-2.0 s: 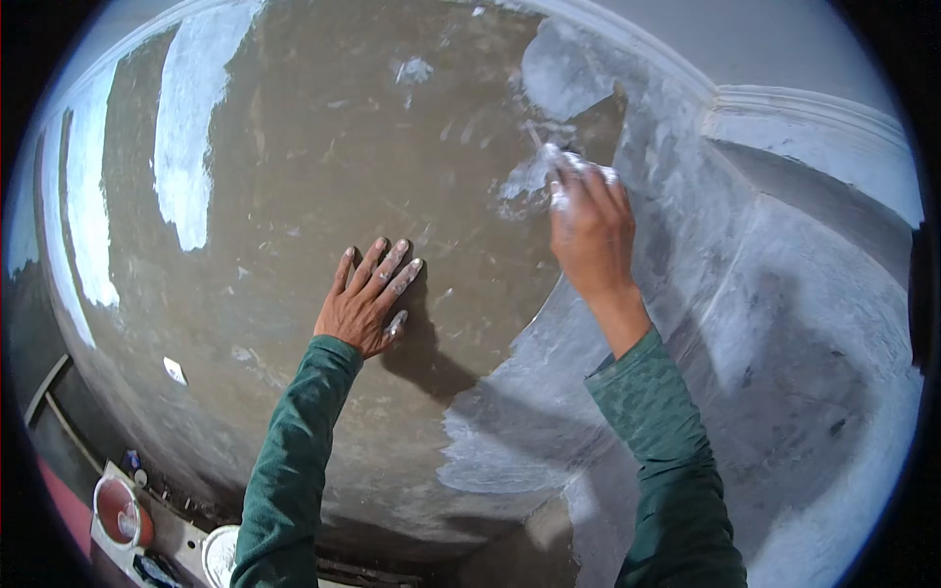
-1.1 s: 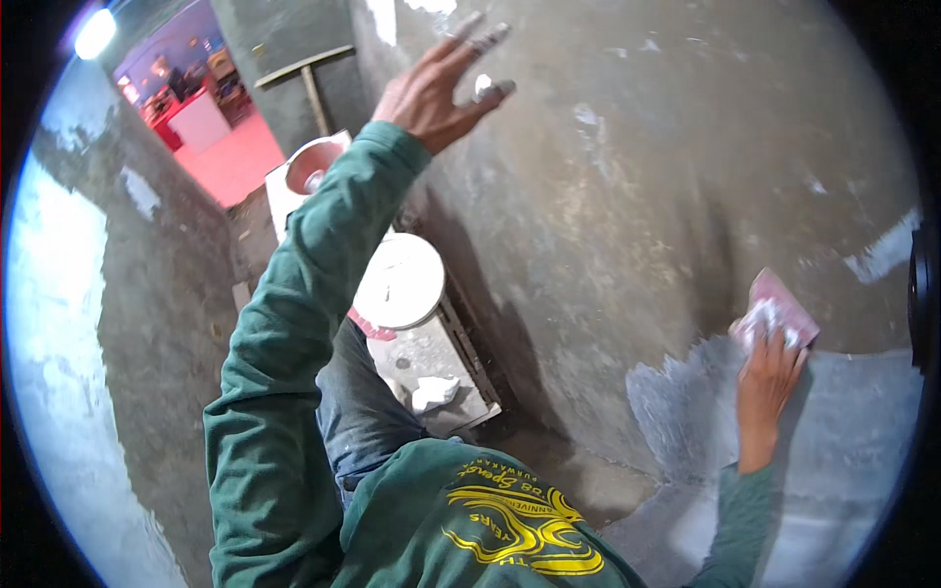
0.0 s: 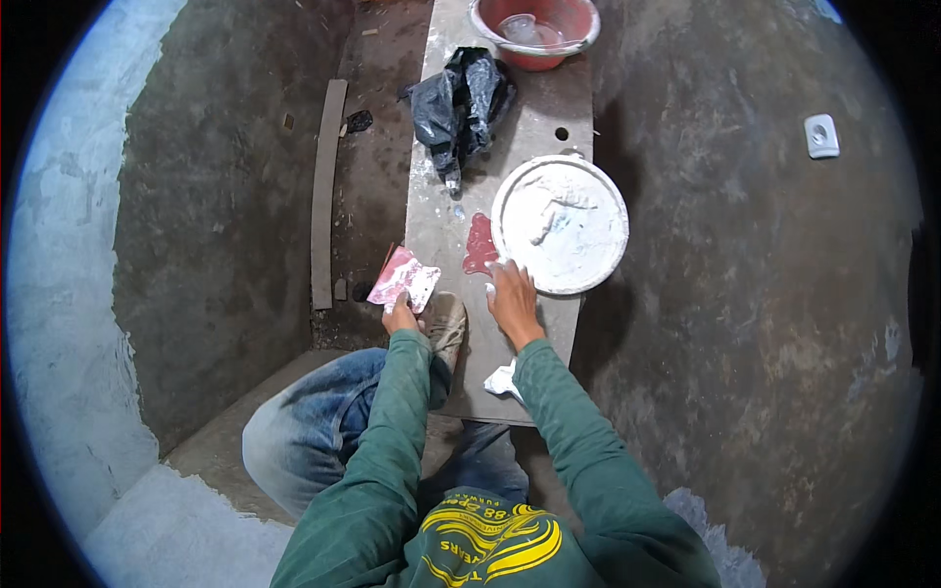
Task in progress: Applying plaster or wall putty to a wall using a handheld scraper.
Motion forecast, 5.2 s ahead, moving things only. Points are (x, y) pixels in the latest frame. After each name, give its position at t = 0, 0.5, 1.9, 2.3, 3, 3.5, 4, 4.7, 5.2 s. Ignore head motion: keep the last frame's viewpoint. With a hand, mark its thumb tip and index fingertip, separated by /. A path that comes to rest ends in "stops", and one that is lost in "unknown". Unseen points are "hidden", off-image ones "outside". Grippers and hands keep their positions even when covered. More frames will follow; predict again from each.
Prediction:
small pink putty-covered scraper: (404, 279) (409, 267) (351, 269) (337, 277) (533, 138) (520, 132) stops
large red plastic scraper: (479, 245) (479, 245) (462, 297) (416, 236) (500, 328) (537, 323) (570, 241) (582, 252) (573, 229)
left hand: (404, 290)/(406, 288) (407, 281)/(409, 278) (344, 282)/(344, 276) (330, 290)/(331, 284) (511, 149)/(506, 146) (468, 260)/(456, 262) (505, 274)/(487, 277) (487, 280)/(472, 284) (478, 282)/(466, 287)
right hand: (491, 287)/(494, 263) (466, 267)/(456, 227) (436, 265)/(435, 257) (412, 195)/(409, 188) (519, 321)/(526, 299) (553, 327)/(548, 318) (583, 264)/(567, 250) (593, 265)/(580, 256) (585, 247)/(569, 238)

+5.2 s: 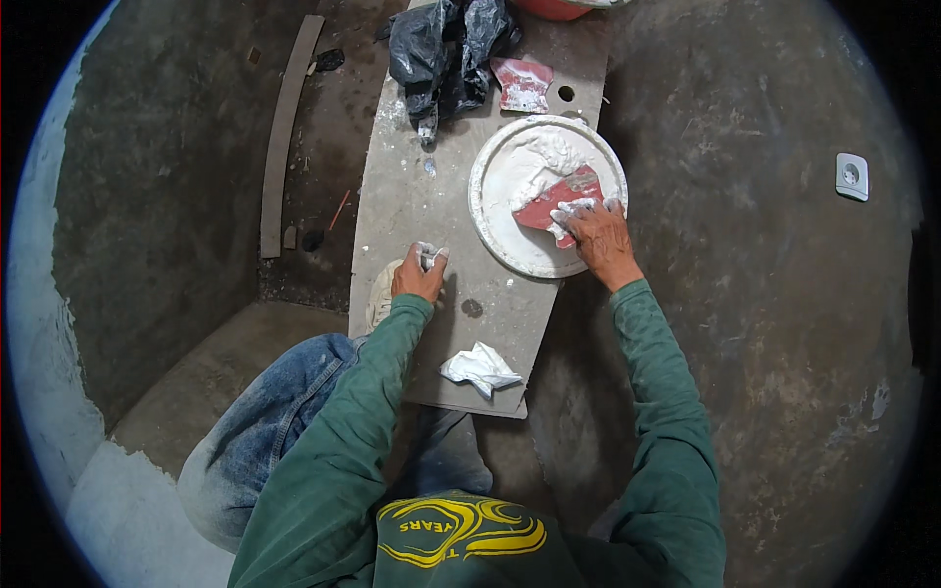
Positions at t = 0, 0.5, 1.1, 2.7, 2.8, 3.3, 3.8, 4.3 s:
left hand: (444, 253)/(428, 255) (436, 255)/(423, 260) (420, 249)/(413, 254) unknown
right hand: (574, 229)/(557, 215) (579, 217)/(560, 199) (591, 222)/(580, 203) unknown

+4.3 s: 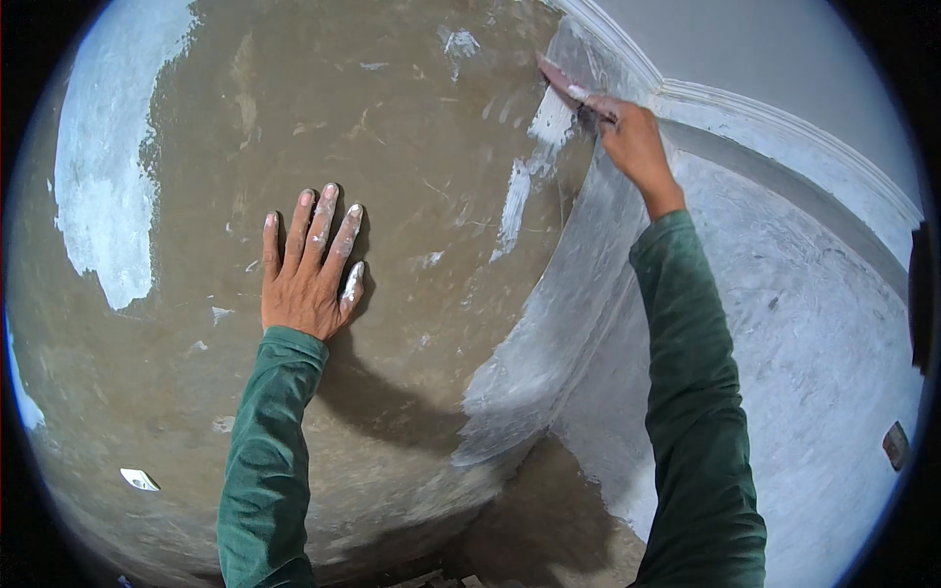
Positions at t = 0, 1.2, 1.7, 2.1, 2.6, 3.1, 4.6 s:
large red plastic scraper: (570, 88) (583, 246) (571, 149) (646, 113) (594, 124) (584, 114) (582, 156)
right hand: (603, 121)/(588, 96) (594, 262)/(586, 258) (580, 174)/(587, 164) (652, 114)/(650, 112) (613, 142)/(605, 117) (590, 156)/(578, 127) (615, 182)/(595, 156)

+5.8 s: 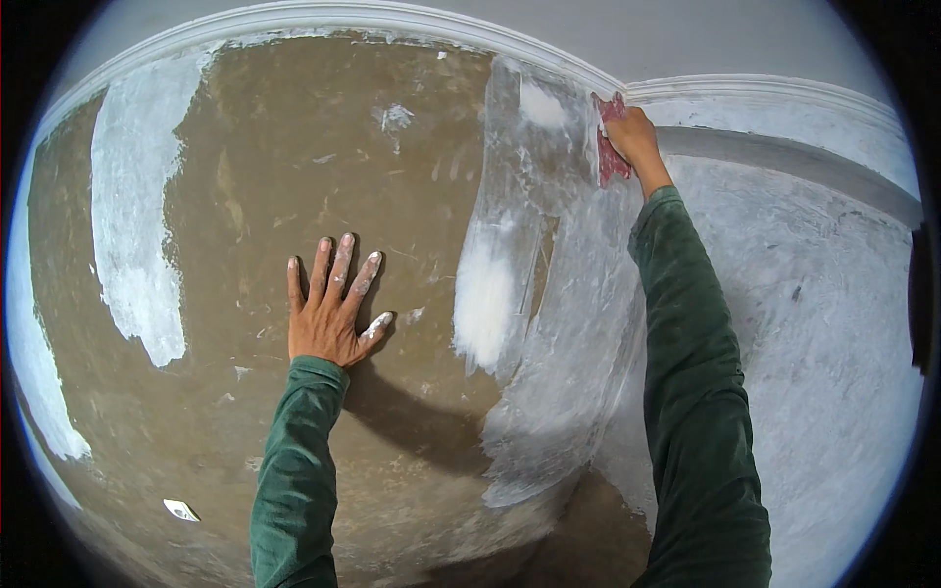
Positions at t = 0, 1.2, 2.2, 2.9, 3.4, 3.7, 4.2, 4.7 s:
large red plastic scraper: (610, 138) (551, 62) (531, 247) (488, 423) (504, 480) (536, 427) (454, 440) (440, 392)
right hand: (609, 120)/(615, 119) (582, 67)/(561, 44) (553, 286)/(529, 251) (478, 451)/(477, 422) (504, 506)/(509, 487) (530, 448)/(535, 434) (455, 475)/(461, 454) (443, 428)/(452, 401)

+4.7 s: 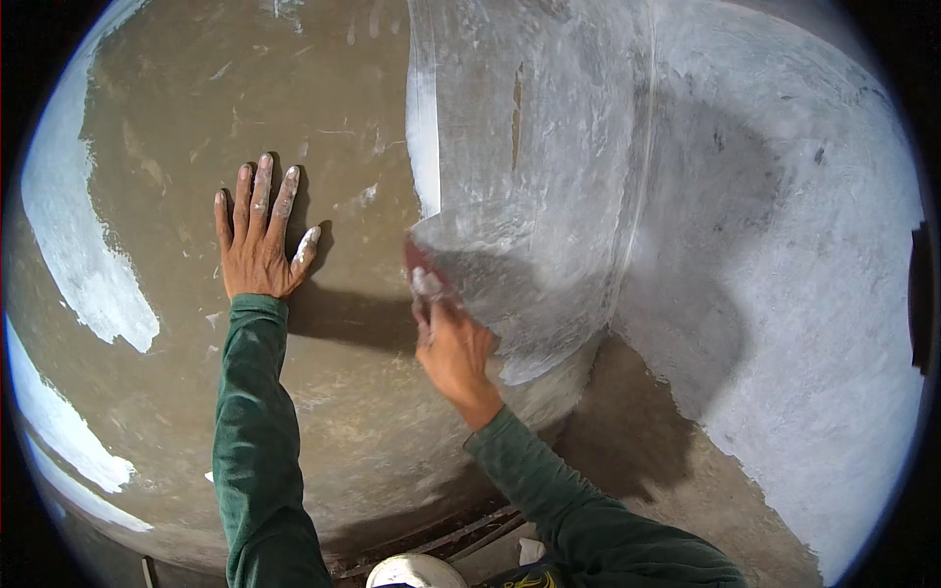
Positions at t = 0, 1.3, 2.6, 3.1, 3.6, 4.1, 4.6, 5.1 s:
large red plastic scraper: (423, 276) (450, 240) (522, 170) (472, 333) outside (516, 82) outside outside
right hand: (434, 316)/(439, 283) (455, 284)/(434, 246) (533, 216)/(516, 177) (472, 363)/(465, 334) outside (511, 117)/(502, 79) outside (581, 20)/outside

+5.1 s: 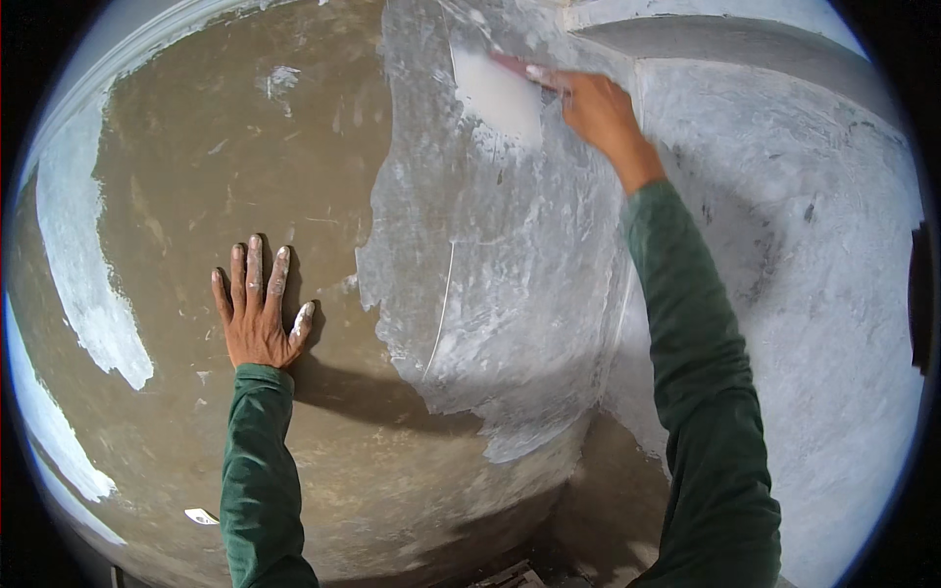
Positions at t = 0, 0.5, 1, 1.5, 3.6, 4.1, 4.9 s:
large red plastic scraper: (526, 71) (514, 275) outside (495, 142) (393, 494) (495, 495) (497, 451)
right hand: (569, 97)/(543, 75) (541, 292)/(516, 262) outside (532, 174)/(496, 140) (387, 510)/(400, 492) (495, 498)/(498, 494) (500, 449)/(507, 443)

